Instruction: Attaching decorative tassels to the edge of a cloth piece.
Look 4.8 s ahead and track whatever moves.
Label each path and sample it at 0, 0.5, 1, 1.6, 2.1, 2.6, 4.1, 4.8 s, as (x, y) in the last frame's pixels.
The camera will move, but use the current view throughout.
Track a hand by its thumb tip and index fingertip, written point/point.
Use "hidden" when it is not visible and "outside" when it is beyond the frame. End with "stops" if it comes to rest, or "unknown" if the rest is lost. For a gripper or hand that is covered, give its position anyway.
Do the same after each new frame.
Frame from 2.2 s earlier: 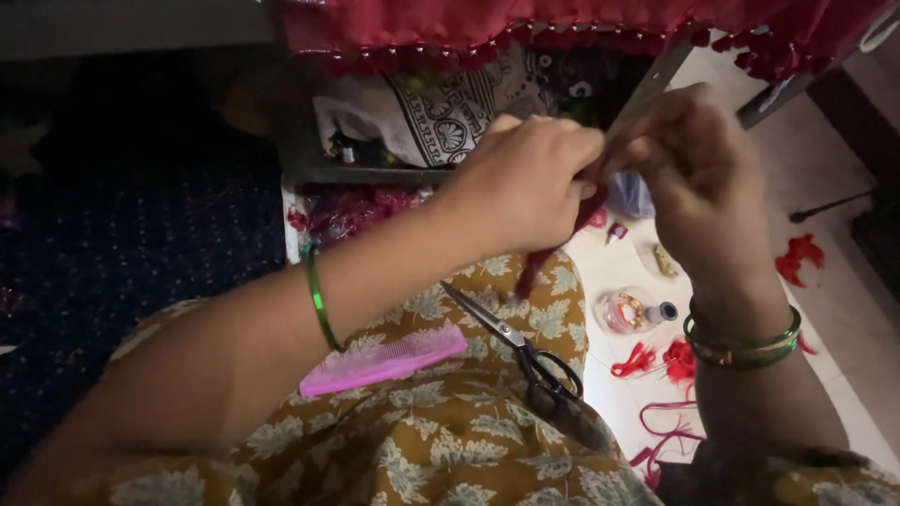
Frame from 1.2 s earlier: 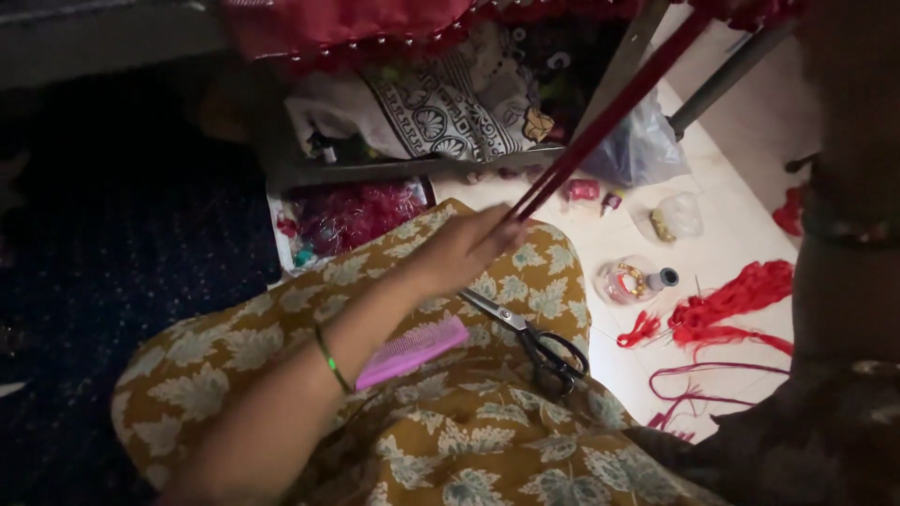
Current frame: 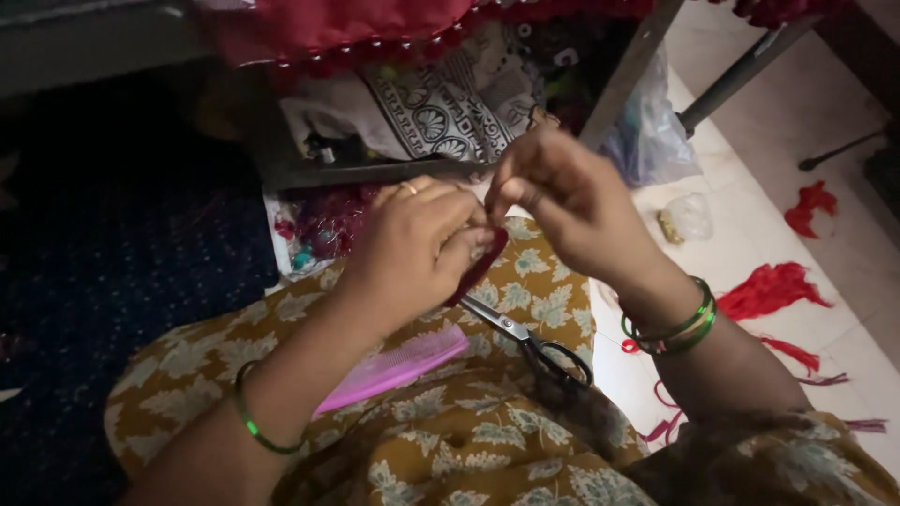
maroon silk thread bundle with needle: (484, 260) (494, 262) (378, 267) (574, 179) (497, 309) (492, 309) (452, 335) (452, 335)
pink plastic comb: (391, 368) (391, 368) (374, 374) (583, 324) (580, 261) (503, 283) (561, 250) (509, 282)
left hand: (482, 233)/(473, 229) (475, 242)/(468, 239) (377, 198)/(382, 188) (594, 140)/(602, 147) (425, 360)/(432, 372) (426, 355)/(433, 363) (365, 396)/(370, 408) (368, 398)/(374, 407)
right hand: (509, 185)/(512, 178) (515, 211)/(511, 209) (421, 339)/(403, 337) (595, 336)/(593, 320) (587, 306)/(594, 296) (573, 306)/(579, 305) (575, 298)/(579, 285) (559, 312)/(559, 290)

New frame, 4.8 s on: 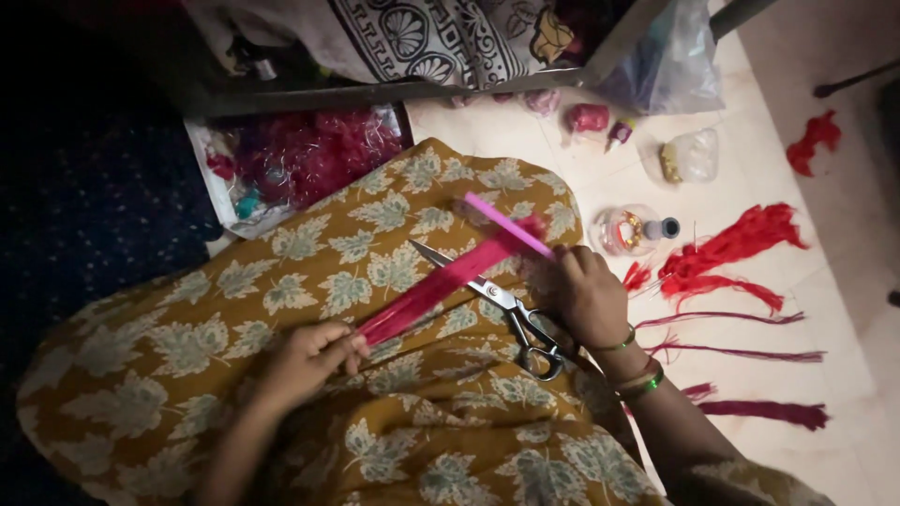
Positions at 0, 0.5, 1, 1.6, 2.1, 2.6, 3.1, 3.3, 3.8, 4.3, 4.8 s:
maroon silk thread bundle with needle: (447, 281) (446, 282) (450, 277) (97, 244) (457, 194) (440, 239) (339, 257) (338, 251) (287, 274) (281, 288) (274, 272)
pink plastic comb: (513, 229) (515, 225) (595, 184) (431, 275) outside stops
left hand: (355, 344)/(362, 353) (359, 343)/(365, 353) (353, 332)/(360, 340) (345, 297)/(346, 300) (366, 302)/(370, 302) (219, 175)/(193, 127) (192, 266)/(193, 259) (207, 262)/(201, 259) (201, 252)/(198, 260) (191, 173)/(252, 211) (223, 165)/(263, 208)
right hand: (566, 267)/(569, 243) (563, 265)/(565, 243) (592, 230)/(605, 216) (434, 288)/(412, 264) outside (426, 170)/(423, 153) (300, 200)/(286, 211) (328, 193)/(310, 206) (281, 213)/(264, 216) (288, 225)/(273, 232) (313, 228)/(268, 233)

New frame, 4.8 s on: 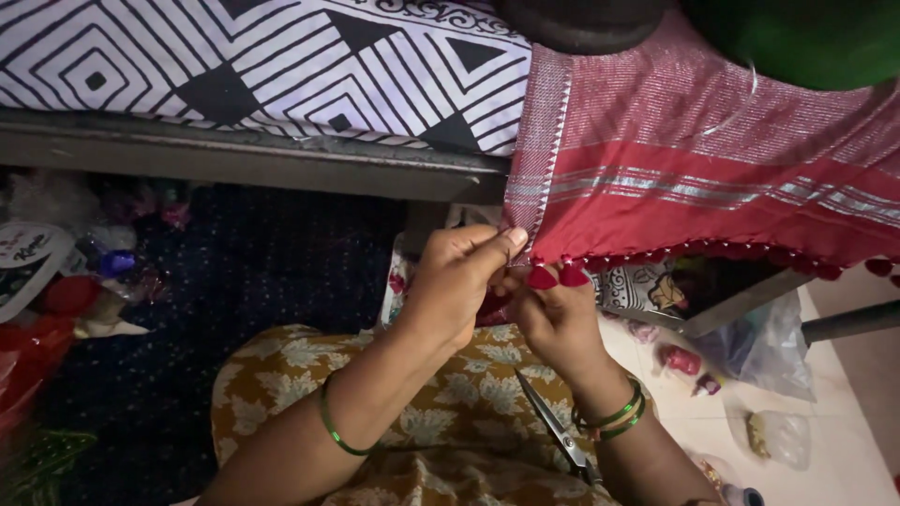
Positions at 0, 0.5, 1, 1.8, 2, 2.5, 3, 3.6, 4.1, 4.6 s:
maroon silk thread bundle with needle: (495, 301) (478, 318) (499, 304) (487, 305) (490, 302) (504, 299) (517, 297) (519, 275) stops
red saree cloth with silver stripes and tassels: (696, 162) (693, 158) (700, 157) (693, 160) (692, 162) (706, 167) (722, 171) (716, 157) (726, 154) (711, 165)
left hand: (517, 237)/(523, 261) (489, 245)/(488, 244) (500, 260)/(499, 259) (509, 231)/(522, 253) (510, 230)/(525, 250) (506, 250)/(516, 270) (520, 253)/(533, 253) (512, 251)/(529, 251) stops
right hand: (524, 287)/(508, 277) (502, 289)/(494, 280) (515, 282)/(508, 279) (504, 281)/(490, 278) (514, 286)/(498, 273) (513, 269)/(526, 253) (548, 250)/(553, 239) (572, 227)/(586, 228) (576, 237)/(590, 236) (583, 229)/(586, 229)

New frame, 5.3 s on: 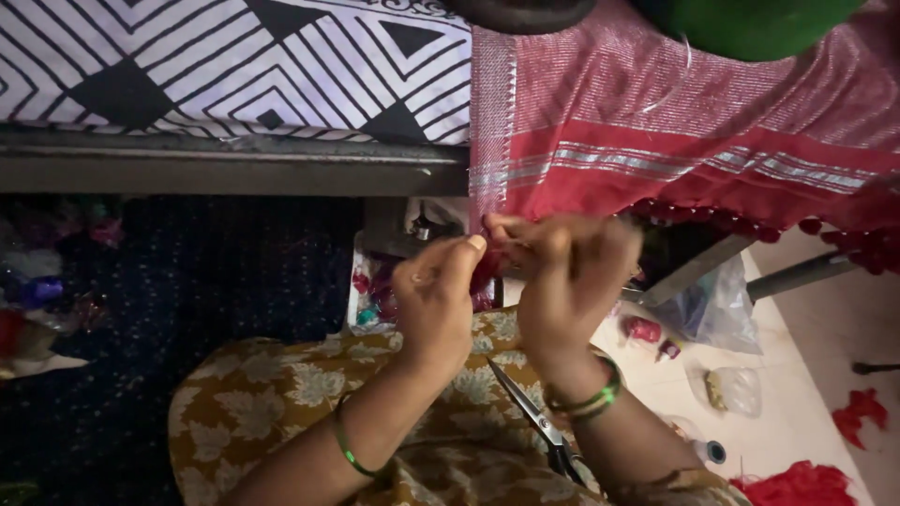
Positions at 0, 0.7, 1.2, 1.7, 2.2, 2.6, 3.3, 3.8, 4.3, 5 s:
maroon silk thread bundle with needle: (487, 274) (478, 281) (656, 246) (628, 316) (430, 295) (439, 272) (434, 277) (452, 288) (446, 261) (452, 307)
pink plastic comb: (542, 366) (542, 366) (542, 366) (542, 366) (542, 366) (563, 376) (579, 383) (593, 262) (554, 287) (561, 270)
red saree cloth with silver stripes and tassels: (672, 136) (665, 136) (662, 137) (658, 120) (621, 130) (628, 130) (600, 198) (641, 164) (649, 125) (657, 145)
left hand: (469, 243)/(485, 241) (474, 229)/(496, 225) (461, 221)/(473, 228) (448, 244)/(452, 232) (432, 248)/(453, 247) (424, 253)/(425, 245) (435, 225)/(429, 229) (463, 229)/(466, 240) (452, 222)/(455, 231) (465, 230)/(467, 240)
right hand: (552, 220)/(565, 217) (535, 237)/(554, 237) unknown

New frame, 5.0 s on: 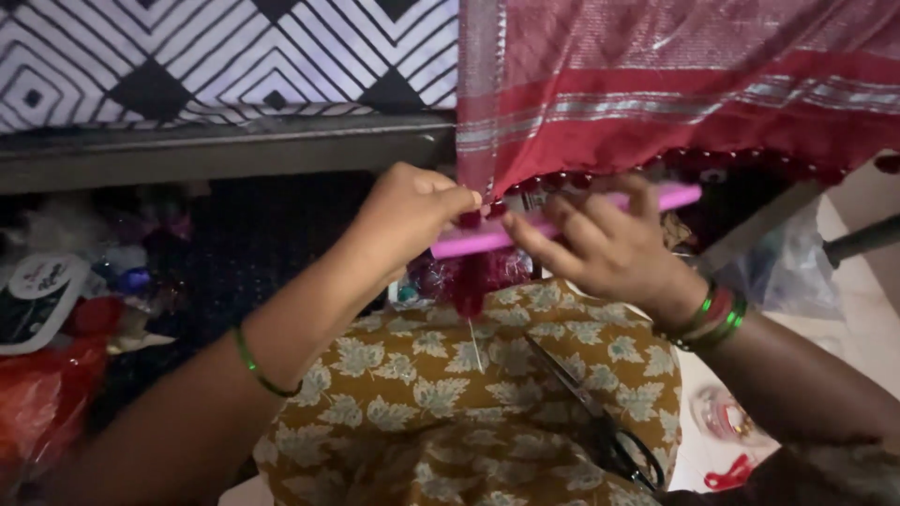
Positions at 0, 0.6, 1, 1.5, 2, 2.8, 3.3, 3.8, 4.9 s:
maroon silk thread bundle with needle: (470, 274) (463, 243) (465, 230) (481, 314) (479, 263) (473, 252) (469, 266) (468, 268) (466, 252)
pink plastic comb: (565, 221) (568, 271) (455, 384) (477, 354) stops
red saree cloth with silver stripes and tassels: (672, 84) (660, 79) (647, 83) (668, 89) (651, 89) (654, 102) (656, 91) (650, 93) (701, 85)
left hand: (476, 196)/(480, 207) (465, 197)/(473, 210) (468, 238)/(480, 235) (471, 258)/(466, 243) (480, 242)/(476, 241) (462, 213)/(462, 217) (470, 237)/(472, 236) (469, 237)/(459, 216) (477, 223)/(474, 221)
right hand: (532, 233)/(506, 221) (529, 273)/(512, 280) (494, 373)/(487, 352) (488, 217)/(472, 226) (496, 219)/(479, 209) (540, 205)/(514, 191) (506, 228)/(488, 228) (484, 226)/(467, 238) (655, 92)/(650, 108)

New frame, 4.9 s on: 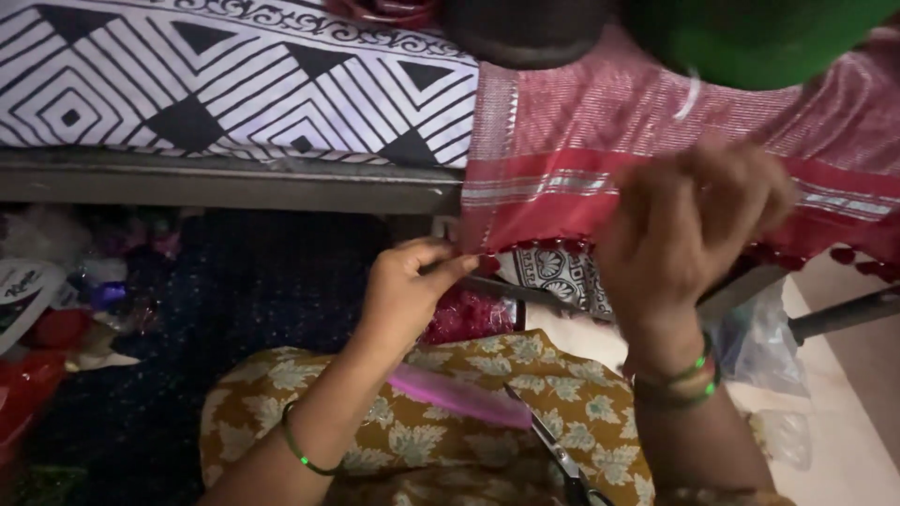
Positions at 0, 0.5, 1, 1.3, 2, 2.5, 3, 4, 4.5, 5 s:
maroon silk thread bundle with needle: (457, 288) (482, 308) (467, 278) (480, 317) (473, 305) (471, 289) (467, 302) (469, 318) (446, 303) (464, 296)
red saree cloth with silver stripes and tassels: (675, 155) (660, 158) (628, 146) (628, 145) (632, 150) (626, 152) (625, 153) (683, 169) (665, 164) (663, 150)
thin silver thread: hidden (477, 317) (485, 304) (489, 296) (479, 295) (470, 312) (487, 325) (491, 253) hidden hidden
left hand: (470, 261)/(467, 259) (472, 263)/(479, 266) (464, 250)/(472, 251) (482, 257)/(486, 260) (480, 252)/(486, 261) (472, 248)/(477, 249) (467, 244)/(477, 241) (492, 267)/(492, 263) (464, 245)/(467, 235) (479, 253)/(481, 252)
right hand: (636, 158)/(631, 171) (520, 338)/(513, 333) (733, 293)/(731, 291) (499, 310)/(508, 279) (482, 305)/(495, 276) (495, 335)/(499, 312) (520, 359)/(511, 352) (509, 245)/(504, 233) (450, 213)/(437, 210) (493, 238)/(488, 222)

